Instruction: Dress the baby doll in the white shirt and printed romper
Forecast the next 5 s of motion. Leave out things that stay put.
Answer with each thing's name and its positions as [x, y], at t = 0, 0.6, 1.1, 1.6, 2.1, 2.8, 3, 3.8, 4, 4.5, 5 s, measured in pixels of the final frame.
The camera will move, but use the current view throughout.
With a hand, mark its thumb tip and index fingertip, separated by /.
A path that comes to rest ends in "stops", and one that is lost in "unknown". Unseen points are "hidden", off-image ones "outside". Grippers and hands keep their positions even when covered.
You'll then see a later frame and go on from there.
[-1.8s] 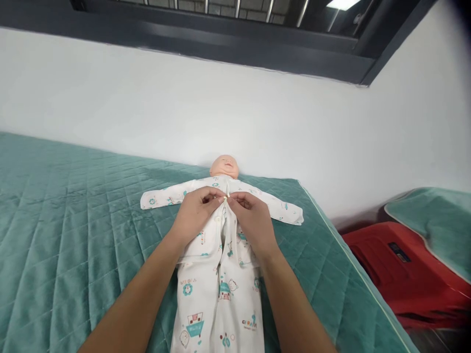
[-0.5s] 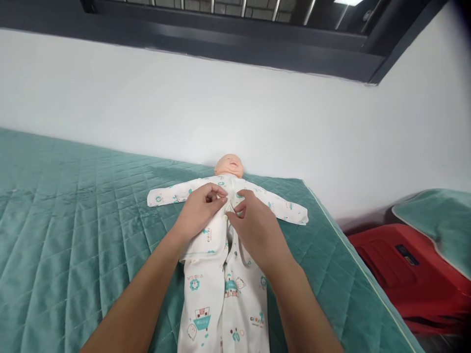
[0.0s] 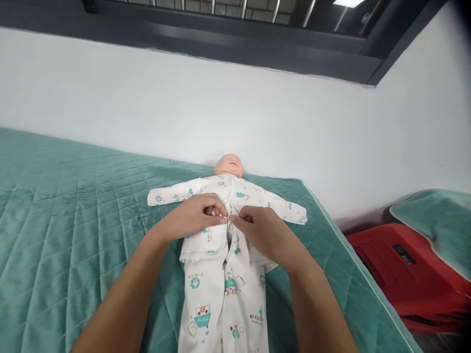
left hand: [227, 218]/[226, 220] [230, 217]/[229, 219] [234, 214]/[227, 217] [222, 224]/[229, 220] [217, 225]/[226, 220] [217, 222]/[225, 220] [216, 223]/[225, 221] [226, 218]/[225, 221] [226, 215]/[224, 221] [225, 219]/[224, 213] [218, 199]/[217, 198]
right hand: [234, 216]/[255, 229] [231, 205]/[242, 227] [233, 198]/[234, 222] [232, 197]/[236, 216] [231, 198]/[235, 217] [240, 194]/[237, 215] [240, 193]/[236, 212] [241, 192]/[241, 207] [242, 192]/[239, 208] [237, 202]/[246, 199] [242, 199]/[253, 198]

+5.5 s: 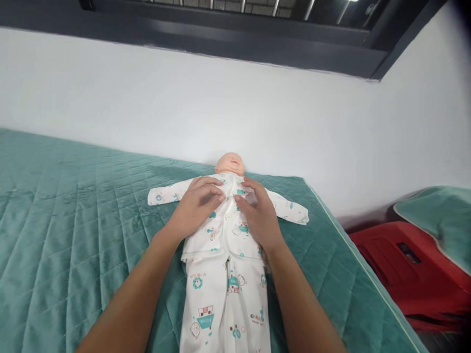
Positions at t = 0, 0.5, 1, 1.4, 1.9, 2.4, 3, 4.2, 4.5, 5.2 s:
printed romper: [226, 292] [226, 292] [226, 292] [226, 292] [226, 292] [226, 292] [226, 292] [224, 296] [224, 315] [228, 298]
left hand: [223, 196]/[225, 197] [239, 197]/[238, 175] [239, 213]/[239, 177] [236, 195]/[239, 178] [201, 208]/[210, 197] [189, 265]/[197, 239] [181, 262]/[184, 260] outside/[189, 348] outside [157, 212]/[154, 193]
right hand: [239, 196]/[241, 185] [233, 197]/[232, 180] [234, 196]/[234, 180] [236, 201]/[238, 182] [269, 268]/[262, 256] [273, 271]/[268, 268] [269, 279]/[263, 274] outside outside [294, 231]/[307, 216]

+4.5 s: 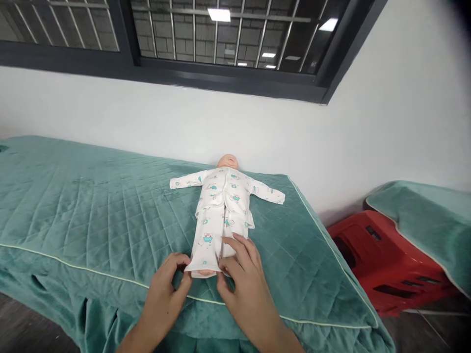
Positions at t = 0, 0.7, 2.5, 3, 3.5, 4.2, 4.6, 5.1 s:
crumpled white garment: hidden hidden hidden hidden [213, 304] [291, 258] [316, 243] [316, 243]
left hand: [188, 267]/[192, 263] [177, 192]/[175, 180] unknown
right hand: [225, 268]/[218, 271] [272, 205]/[282, 196] [301, 278]/[298, 253] [254, 315]/[247, 279] unknown

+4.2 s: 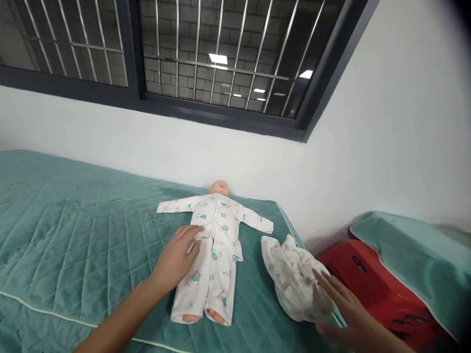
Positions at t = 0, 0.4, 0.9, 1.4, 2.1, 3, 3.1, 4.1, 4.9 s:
crumpled white garment: [276, 294] [298, 275] stops
left hand: [197, 241]/[204, 230] [217, 198]/[222, 200] [216, 197]/[221, 195] [216, 197]/[222, 195] [216, 198]/[221, 196] [218, 198]/[222, 196] [217, 198]/[220, 200] [216, 201]/[219, 205] [218, 205]/[218, 207]

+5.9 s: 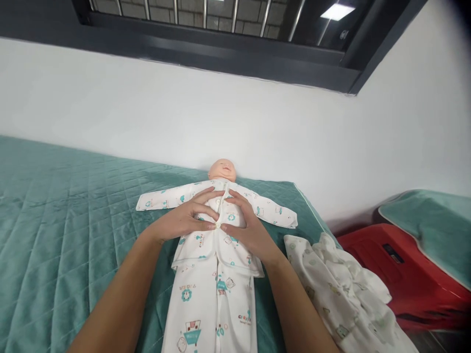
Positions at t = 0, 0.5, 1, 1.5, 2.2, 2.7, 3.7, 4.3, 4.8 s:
white printed baby shirt: [220, 220] [220, 219] [220, 218] [219, 220] [216, 228] [190, 222] [187, 221] [179, 222] [181, 223]
left hand: [218, 226]/[223, 225] [218, 227]/[225, 223] [218, 227]/[224, 223] [218, 224]/[224, 220] [221, 223]/[221, 223] [198, 193]/[193, 194] [187, 194]/[193, 185] [176, 192]/[183, 186] [177, 193]/[184, 185]
right hand: [223, 225]/[225, 201] [221, 223]/[224, 202] [221, 222]/[224, 202] [223, 223]/[220, 209] [240, 215]/[244, 215] [250, 204]/[250, 205] [257, 214]/[251, 194] [257, 211]/[254, 193] [249, 204]/[253, 195]

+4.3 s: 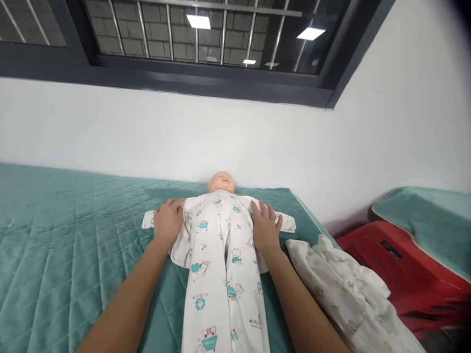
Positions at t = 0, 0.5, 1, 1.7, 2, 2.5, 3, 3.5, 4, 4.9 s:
white printed baby shirt: [184, 235] [186, 237] [184, 237] [188, 237] [192, 238] [194, 238] [191, 240] [187, 242] [189, 241] [262, 241]
baby doll: [220, 212] [220, 212] [221, 219] [223, 221] [233, 220] [235, 221] [226, 217] [228, 213] [228, 213] [222, 210]
left hand: [179, 206]/[185, 200] [180, 207]/[186, 199] [181, 205]/[185, 198] [178, 205]/[182, 197] [176, 207]/[184, 201] [173, 212]/[178, 207] [187, 212]/[188, 201] [184, 210]/[185, 201] [188, 215]/[190, 200] [260, 219]/[260, 214]
right hand: [257, 218]/[252, 202] [249, 212]/[252, 204] [194, 204]/[194, 198] [191, 212]/[188, 207] [202, 205]/[201, 202] [201, 203]/[198, 198] [220, 183]/[217, 186] [259, 206]/[255, 200] [264, 207]/[264, 205] [268, 211]/[263, 210]

